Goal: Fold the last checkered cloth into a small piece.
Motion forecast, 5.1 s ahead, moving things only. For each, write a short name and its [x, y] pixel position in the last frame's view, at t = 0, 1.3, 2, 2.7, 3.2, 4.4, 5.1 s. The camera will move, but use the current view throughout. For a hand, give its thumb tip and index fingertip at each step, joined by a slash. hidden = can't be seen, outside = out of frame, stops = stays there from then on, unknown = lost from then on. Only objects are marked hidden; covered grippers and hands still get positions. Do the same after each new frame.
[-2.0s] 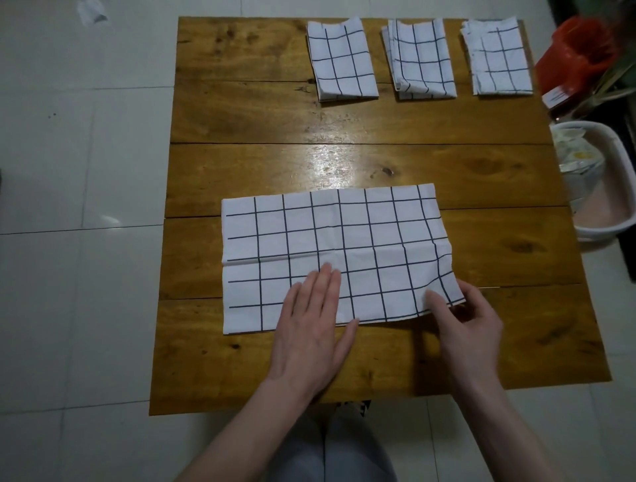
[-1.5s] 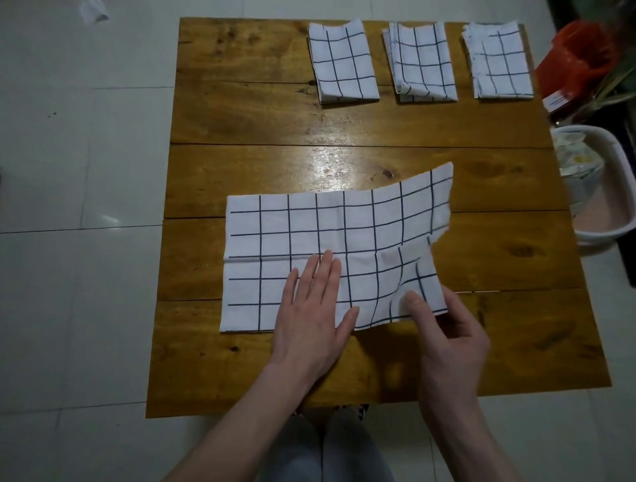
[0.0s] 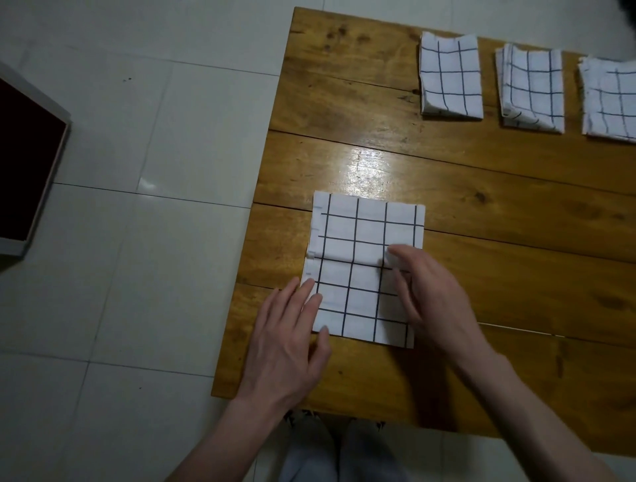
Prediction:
white checkered cloth: [364, 268] [382, 250] [381, 249] [405, 262] [403, 264] [402, 274] [395, 273]
left hand: [321, 324]/[317, 294] [368, 355]/[367, 305] [339, 348]/[330, 303] [378, 354]/[361, 312] [408, 348]/[400, 301] [393, 338]/[372, 287] [379, 364]/[390, 315]
right hand: [396, 274]/[390, 249] [373, 350]/[381, 301] [423, 337]/[438, 293] [457, 341]/[468, 302] [456, 291]/[487, 279] [423, 324]/[424, 291] [390, 334]/[392, 286]

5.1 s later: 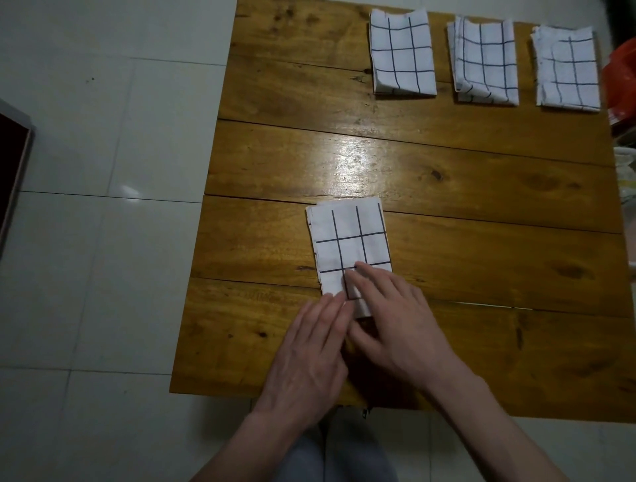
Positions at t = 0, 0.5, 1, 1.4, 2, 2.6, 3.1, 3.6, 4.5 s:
white checkered cloth: [350, 256] [358, 258] [366, 261] [367, 260] [373, 262] [416, 260] [377, 263] [379, 268] [372, 295]
left hand: [338, 349]/[346, 299] [332, 335]/[327, 293] [342, 337]/[333, 288] [350, 348]/[344, 291] [334, 336]/[321, 287] [356, 345]/[340, 292] [364, 346]/[355, 297] [364, 343]/[356, 295] [364, 303]/[330, 287]
right hand: [344, 318]/[347, 270] [378, 291]/[367, 257] [371, 299]/[375, 268] [345, 332]/[355, 285] [368, 336]/[380, 288] [401, 331]/[418, 284] [388, 336]/[403, 289] [412, 321]/[425, 281] [387, 293]/[400, 264]

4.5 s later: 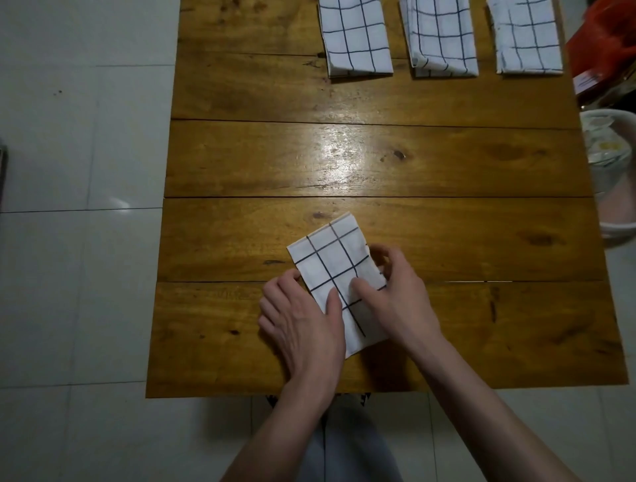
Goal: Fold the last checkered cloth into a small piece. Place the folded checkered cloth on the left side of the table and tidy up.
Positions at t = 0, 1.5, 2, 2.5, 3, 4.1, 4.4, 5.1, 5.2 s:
white checkered cloth: [341, 283] hidden hidden hidden hidden outside outside outside outside

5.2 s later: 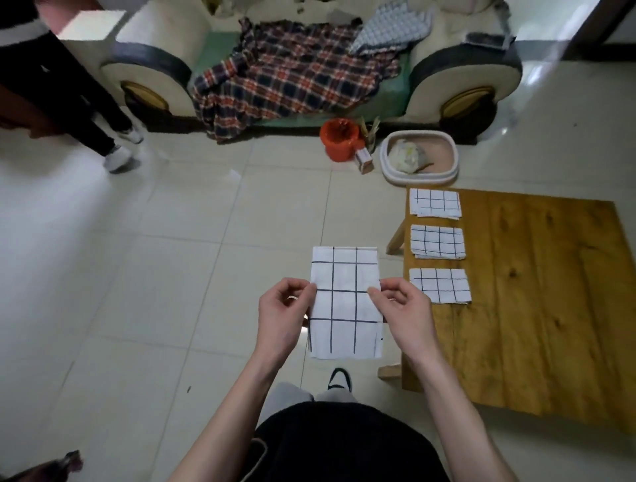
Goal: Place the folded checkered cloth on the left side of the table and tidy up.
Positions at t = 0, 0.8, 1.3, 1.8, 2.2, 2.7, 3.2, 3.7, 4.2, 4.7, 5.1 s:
white checkered cloth: [345, 302] [407, 252] [438, 312] [458, 340] [446, 348] [436, 346] [439, 345] stops
left hand: [310, 287]/[311, 294] [396, 209]/[395, 215] [450, 270]/[452, 273] [460, 309]/[472, 309] [448, 320]/[456, 321] [442, 325]/[454, 324] [444, 324]/[457, 324] [464, 307]/[477, 301] [498, 234]/[511, 218] [452, 140]/[469, 128] [430, 101]/[450, 91]
right hand: [371, 288]/[375, 288] [433, 248]/[434, 250] [461, 329]/[463, 329] [476, 358]/[482, 359] [458, 360]/[462, 363] [443, 354]/[453, 358] [444, 352]/[456, 364] [475, 335]/[497, 350] [530, 269]/[577, 286] [487, 155]/[532, 170] [448, 118]/[488, 133]

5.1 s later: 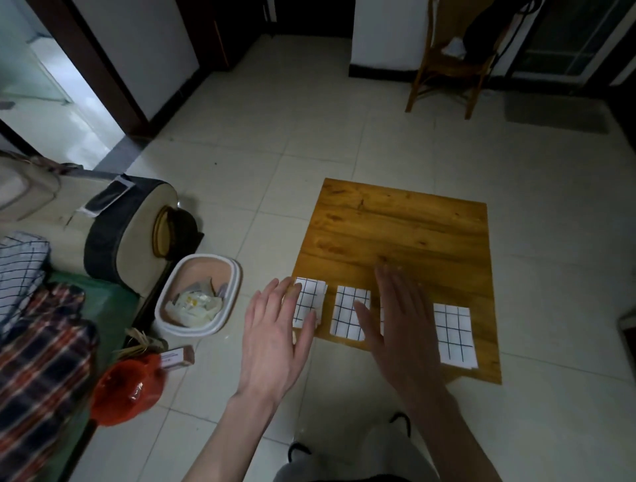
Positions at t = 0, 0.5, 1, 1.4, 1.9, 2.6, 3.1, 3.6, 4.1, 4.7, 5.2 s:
left hand: [309, 311]/[297, 285] [285, 289]/[277, 270] [291, 290]/[287, 279] [295, 303]/[294, 292] [297, 315]/[298, 300] [303, 311]/[302, 294] [342, 316]/[343, 303] [344, 321]/[342, 307] [342, 319]/[342, 304] [370, 317]/[371, 304] [392, 334]/[391, 317]
right hand: [357, 303]/[381, 270] [319, 288]/[342, 266] [308, 296]/[327, 279] [301, 311]/[313, 298] [302, 320]/[311, 303] [307, 309]/[317, 295] [348, 323]/[356, 306] [348, 328]/[354, 311] [346, 324]/[353, 307] [380, 317]/[387, 301] [399, 341]/[400, 320]

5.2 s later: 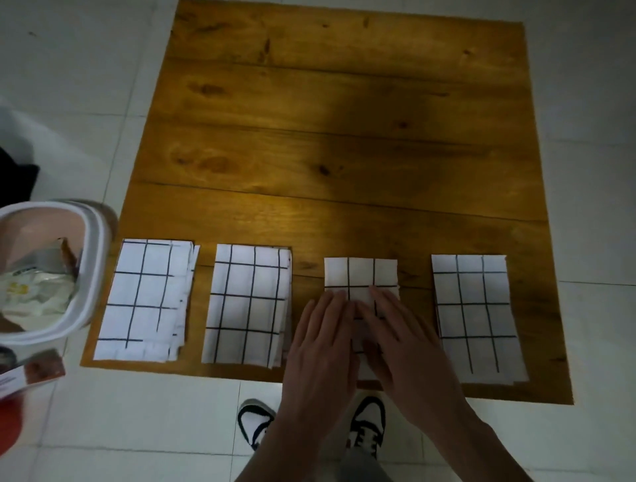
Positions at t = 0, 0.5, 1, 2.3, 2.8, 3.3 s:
white checkered cloth: [477, 318] [477, 318] [477, 318] [461, 318] [447, 314] [449, 318]
left hand: [351, 341]/[348, 302] [340, 329]/[334, 290] [337, 336]/[333, 294] [435, 351]/[442, 303] [421, 346]/[425, 300] [423, 351]/[427, 306]
right hand: [368, 347]/[366, 303] [350, 339]/[356, 294] [351, 339]/[356, 294] [482, 339]/[478, 300] [465, 335]/[464, 296] [465, 343]/[465, 301]

